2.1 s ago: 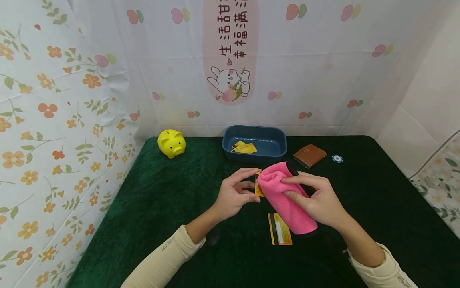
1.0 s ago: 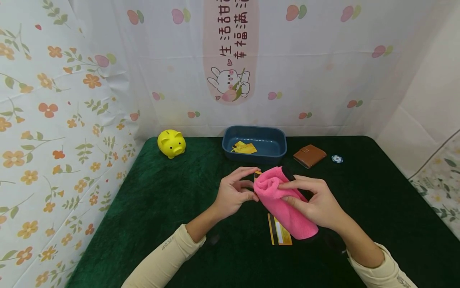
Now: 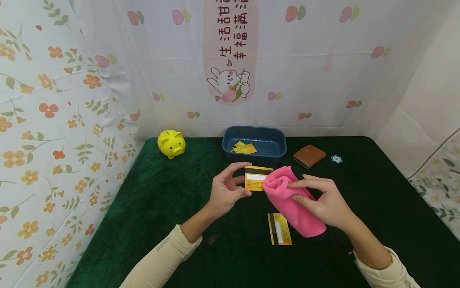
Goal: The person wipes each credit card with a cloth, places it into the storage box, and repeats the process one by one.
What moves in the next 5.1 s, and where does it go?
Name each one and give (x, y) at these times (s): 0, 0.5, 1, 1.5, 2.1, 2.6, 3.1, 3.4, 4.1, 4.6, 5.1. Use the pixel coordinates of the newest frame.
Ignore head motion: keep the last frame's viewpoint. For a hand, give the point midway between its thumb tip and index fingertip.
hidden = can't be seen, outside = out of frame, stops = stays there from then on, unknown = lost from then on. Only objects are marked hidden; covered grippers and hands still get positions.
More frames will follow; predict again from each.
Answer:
pink cloth: (293, 202) (293, 194) (292, 184) (296, 179) (297, 175) (298, 177) (298, 178) (300, 178) (308, 185) (313, 190) (318, 192)
gold credit card: (259, 178) (256, 176) (256, 176) (251, 166) (244, 147) stops
left hand: (253, 177) (251, 175) (250, 175) (245, 168) (240, 147) (240, 141) (244, 146) (255, 152) (278, 172) (288, 181) (290, 184)
right hand: (293, 193) (294, 184) (295, 173) (303, 164) (306, 159) (306, 162) (305, 163) (307, 164) (316, 169) (322, 174) (327, 177)

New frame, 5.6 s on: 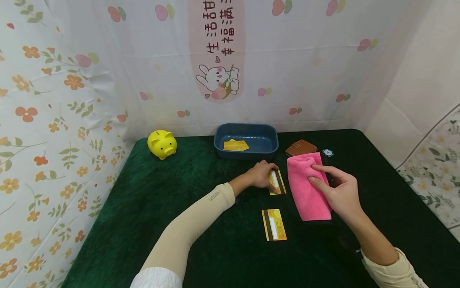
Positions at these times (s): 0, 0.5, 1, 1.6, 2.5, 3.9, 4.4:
pink cloth: (308, 186) (308, 188) (307, 189) (301, 192) (292, 191) (284, 189) (280, 192)
gold credit card: (277, 182) (269, 185) (259, 187) (259, 192) (257, 177) (261, 177) (258, 180)
left hand: (281, 180) (271, 177) (258, 180) (254, 186) (251, 178) (260, 179) (262, 179)
right hand: (317, 171) (317, 172) (315, 173) (308, 176) (297, 177) (287, 176) (282, 180)

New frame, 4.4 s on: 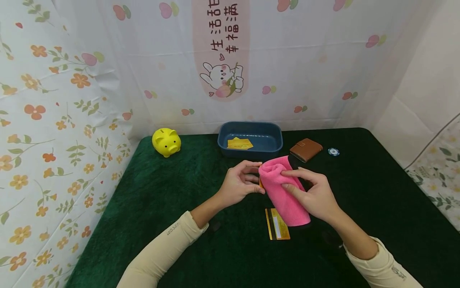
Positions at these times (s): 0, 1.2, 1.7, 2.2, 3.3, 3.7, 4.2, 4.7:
pink cloth: (284, 191) (295, 196) (299, 191) (303, 184) (298, 188) (292, 192) stops
gold credit card: (261, 180) (262, 170) (261, 170) (261, 173) (257, 166) (255, 169) (262, 169) (263, 178)
left hand: (265, 178) (255, 172) (254, 172) (254, 171) (251, 162) (259, 167) (263, 172) (262, 176)
right hand: (286, 180) (297, 186) (301, 180) (307, 173) (301, 177) (294, 180) stops

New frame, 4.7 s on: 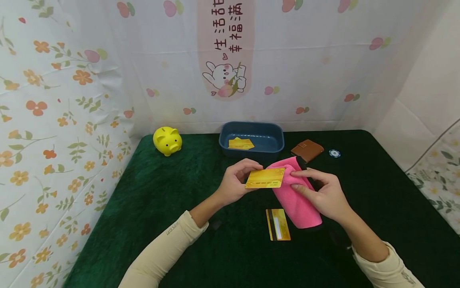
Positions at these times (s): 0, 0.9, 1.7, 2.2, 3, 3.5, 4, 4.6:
pink cloth: (295, 194) (297, 192) (300, 190) (299, 190) (298, 189) stops
gold credit card: (265, 178) (261, 171) (258, 169) (258, 169) (255, 167) stops
left hand: (264, 176) (261, 174) (256, 169) (257, 171) (251, 168) (249, 164) stops
right hand: (297, 181) (298, 179) (304, 176) stops

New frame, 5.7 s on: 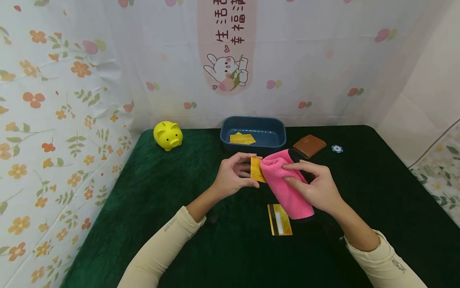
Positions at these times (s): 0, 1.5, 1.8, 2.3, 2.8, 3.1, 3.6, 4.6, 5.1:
pink cloth: (287, 184) (282, 190) (286, 189) (291, 182) (285, 161) (285, 154) (294, 154) (294, 168) (294, 169)
gold credit card: (259, 170) (256, 165) (259, 164) (259, 161) (255, 151) (256, 150) (243, 131) (241, 142) (241, 142)
left hand: (260, 170) (257, 165) (255, 162) (252, 158) (249, 149) (249, 148) (239, 131) (238, 126) (240, 130)
right hand: (288, 175) (283, 183) (287, 183) (292, 172) (286, 147) (288, 138) (300, 135) (300, 146) (300, 147)

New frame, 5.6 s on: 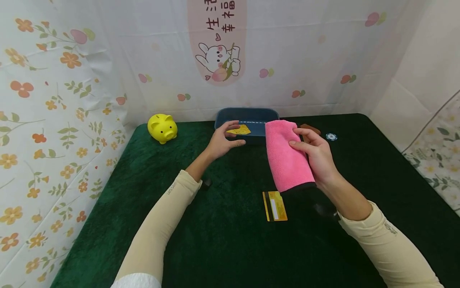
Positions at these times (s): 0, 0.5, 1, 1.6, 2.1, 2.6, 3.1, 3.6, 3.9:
pink cloth: (289, 156) (293, 161) (297, 167) (299, 168) stops
gold credit card: (275, 206) (275, 206) (275, 206) (275, 206) (274, 207) (274, 207) (275, 205) (270, 203) (268, 194)
left hand: (244, 131) (266, 171) (274, 189) (275, 197) (274, 199) (273, 199) (271, 198) (268, 193) (265, 187)
right hand: (294, 135) (299, 140) (303, 145) (305, 146) (307, 146) (310, 145) (311, 146) (308, 147) (307, 147)

